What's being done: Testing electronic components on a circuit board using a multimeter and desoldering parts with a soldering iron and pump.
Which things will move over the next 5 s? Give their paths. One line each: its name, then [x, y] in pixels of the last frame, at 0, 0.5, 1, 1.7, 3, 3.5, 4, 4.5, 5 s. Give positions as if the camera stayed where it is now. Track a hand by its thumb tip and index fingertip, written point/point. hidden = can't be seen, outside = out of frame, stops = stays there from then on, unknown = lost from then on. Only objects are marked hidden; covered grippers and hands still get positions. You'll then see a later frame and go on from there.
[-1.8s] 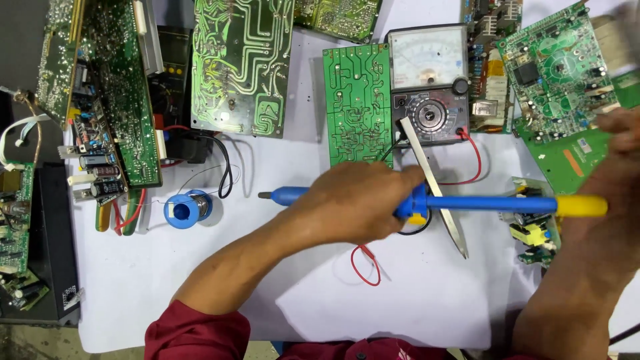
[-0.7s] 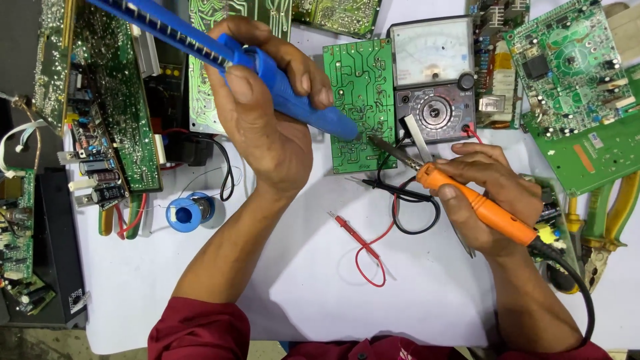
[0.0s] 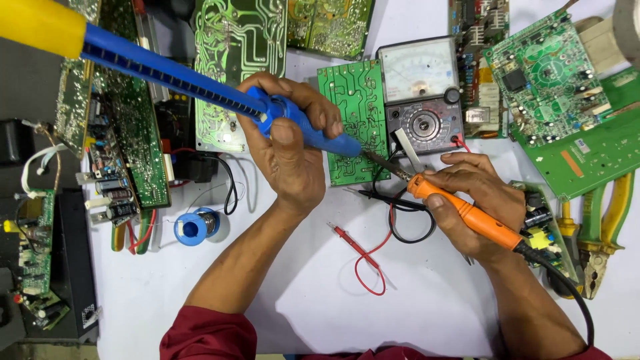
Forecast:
blue desoldering pump with yellow cap: [270, 112] [398, 212] [410, 232] [203, 93] [253, 127] [411, 225] [374, 204] [188, 88] [232, 95]
orange soldering iron: [452, 205] [627, 166] [455, 205] [431, 215] [533, 197] [507, 195] [544, 174] [427, 206] [421, 207]
left hand: [283, 124]/[283, 94] [395, 236]/[396, 208] [395, 241]/[394, 234] [170, 101]/[211, 59] [263, 146]/[274, 92] [384, 232]/[405, 221] [355, 229]/[364, 208] [147, 96]/[210, 63] [231, 98]/[239, 68]
right hand: [433, 195]/[435, 179] outside [467, 227]/[442, 173] [413, 207]/[412, 187] [558, 205]/[539, 173] [539, 223]/[493, 167] [565, 185]/[546, 138] [406, 202]/[405, 179] [399, 204]/[401, 181]

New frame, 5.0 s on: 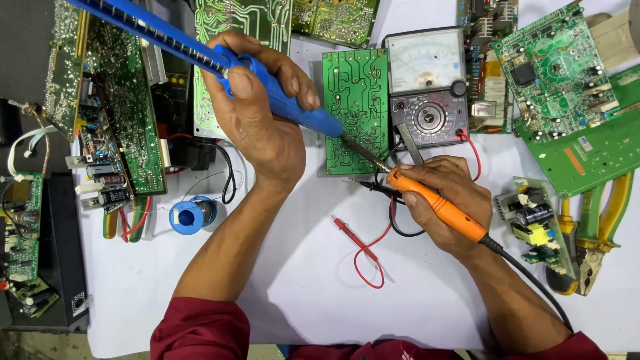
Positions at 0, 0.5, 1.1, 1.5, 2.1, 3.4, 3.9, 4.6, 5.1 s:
blue desoldering pump with yellow cap: [242, 72] [239, 71] [391, 166] [424, 230] [294, 87] [220, 69] [404, 201] [367, 184] [257, 76]
orange soldering iron: [428, 198] [428, 200] outside [456, 202] [484, 194] [456, 204] outside [559, 170] [453, 208]
left hand: [241, 74]/[249, 44] [238, 73]/[249, 44] [399, 196]/[390, 164] [400, 229]/[403, 234] [362, 107]/[333, 61] [219, 79]/[234, 47] [387, 223]/[395, 203] [349, 202]/[364, 190] [241, 83]/[270, 55]
right hand: [406, 195]/[408, 172] [405, 195]/[406, 174] outside [463, 225]/[436, 170] [464, 190]/[470, 160] [441, 198]/[440, 169] outside/[639, 135] [573, 176]/[554, 143] [437, 193]/[432, 177]

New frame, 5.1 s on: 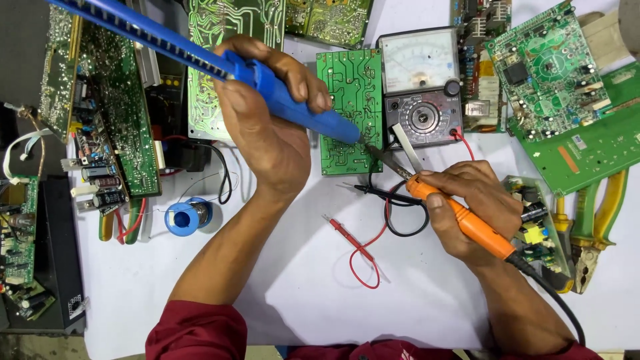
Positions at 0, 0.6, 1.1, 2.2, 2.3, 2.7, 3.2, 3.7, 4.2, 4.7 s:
blue desoldering pump with yellow cap: [250, 78] [280, 94] [301, 47] [300, 112] [295, 111] [294, 118] stops
orange soldering iron: [450, 208] [460, 212] outside hidden hidden hidden hidden hidden hidden hidden
red multimeter probe: [351, 240] [351, 240] [351, 240] [351, 240] [351, 240] [356, 240] [319, 218] [389, 178] [351, 112] [347, 129]
black multimeter probe: [378, 192] [378, 192] [378, 192] [378, 192] [378, 192] [381, 191] [534, 144] [583, 103] [403, 119] [394, 140]
left hand: [235, 86]/[264, 57] [281, 110]/[286, 72] [319, 87]/outside [295, 157]/[299, 110] [300, 155]/[295, 116] [380, 249]/[378, 233] [323, 239]/[347, 235] [371, 208]/[429, 185] [356, 117]/[362, 82] [301, 93]/[360, 86]
right hand: [433, 193]/[428, 177] [439, 198]/[434, 180] outside [619, 186]/outside [576, 194]/[613, 174] [388, 201]/[389, 183] [517, 165]/[545, 142] [617, 130]/outside [371, 116]/[365, 92] [368, 129]/[365, 130]

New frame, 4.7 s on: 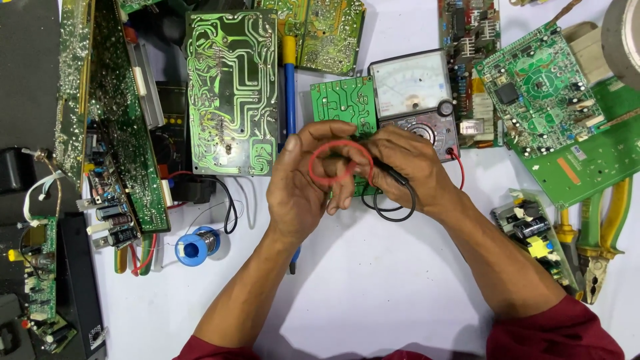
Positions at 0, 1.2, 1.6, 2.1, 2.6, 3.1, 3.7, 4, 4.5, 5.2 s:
red multimeter probe: [340, 166] [331, 169] [336, 173] [332, 171] [328, 166] stops
black multimeter probe: [388, 170] [420, 168] [421, 164] [396, 175] [389, 176] [391, 170] [392, 168] [398, 176] [399, 177] [389, 173]
left hand: [292, 140]/[349, 125] [342, 155]/[342, 142] [349, 156]/[352, 140] [349, 161]/[354, 153] [345, 157]/[345, 155] [342, 153]/[342, 153] [347, 156]/[347, 152] [348, 158]/[347, 157] [348, 153]/[347, 150] [347, 150]/[344, 146]
right hand: [361, 162]/[358, 163] [382, 157]/[380, 168] [386, 136]/[385, 128] [364, 171]/[364, 160] [362, 167]/[364, 156] [366, 158]/[365, 152] [368, 157]/[365, 149] [366, 162]/[370, 159] [366, 163]/[369, 160] [364, 163]/[364, 150]

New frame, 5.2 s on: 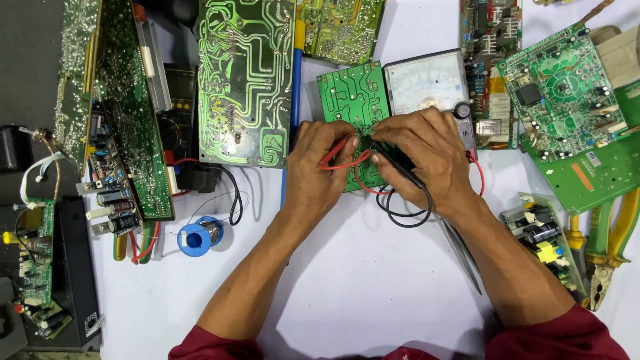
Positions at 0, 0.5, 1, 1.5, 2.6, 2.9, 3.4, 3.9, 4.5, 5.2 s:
black multimeter probe: [396, 164] [396, 164] [397, 163] [396, 162] [413, 166] [412, 168] [413, 166] [416, 167] [406, 165] [404, 175]
small green circuit board with dark traces: [356, 126] [353, 124] [353, 124] [353, 124] [354, 122] [355, 119] [355, 120] [355, 120] [356, 113] [354, 106]
left hand: [356, 137]/[354, 133] [355, 139]/[354, 134] [353, 138]/[354, 134] [353, 137]/[355, 133] [353, 152]/[355, 153] [352, 150]/[353, 151] [351, 152]/[352, 155] [352, 156]/[352, 158] [355, 144]/[357, 143] [353, 137]/[349, 133]
right hand: [373, 151]/[373, 138] [371, 150]/[369, 139] [374, 149]/[371, 139] [372, 150]/[372, 140] [378, 153]/[377, 155] [376, 157]/[376, 157] [380, 152]/[376, 153] [380, 154]/[380, 157] [377, 150]/[374, 147] [372, 164]/[371, 157]

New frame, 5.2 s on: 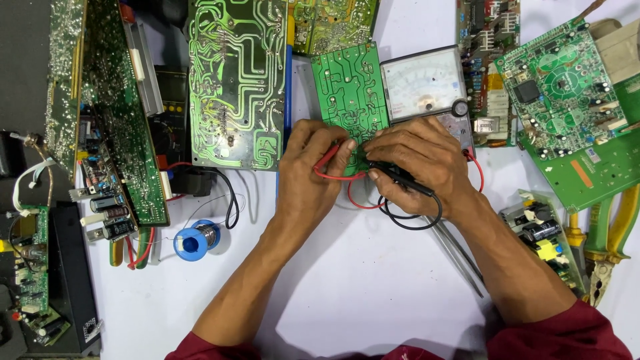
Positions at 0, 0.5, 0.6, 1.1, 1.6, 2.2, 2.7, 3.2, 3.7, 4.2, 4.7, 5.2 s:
red multimeter probe: [328, 156] [330, 158] [329, 157] [324, 159] [325, 160] [330, 157] [328, 172] [319, 172] [318, 167] [323, 170] stops
left hand: [351, 140]/[346, 136] [353, 148]/[347, 143] [351, 146]/[344, 139] [348, 147]/[342, 149] [347, 148]/[341, 148] [350, 143]/[340, 147] [343, 156]/[336, 157] [332, 153]/[324, 141] [342, 152]/[339, 150] [347, 157]/[341, 148] [346, 156]/[344, 145] [346, 156]/[344, 143]
right hand: [369, 167]/[369, 160] [367, 161]/[367, 152] [368, 167]/[368, 156] [375, 162]/[373, 156] [376, 160]/[375, 158] [370, 165]/[370, 154] [365, 163]/[365, 156] [364, 163]/[364, 156] [364, 157]/[360, 148] stops

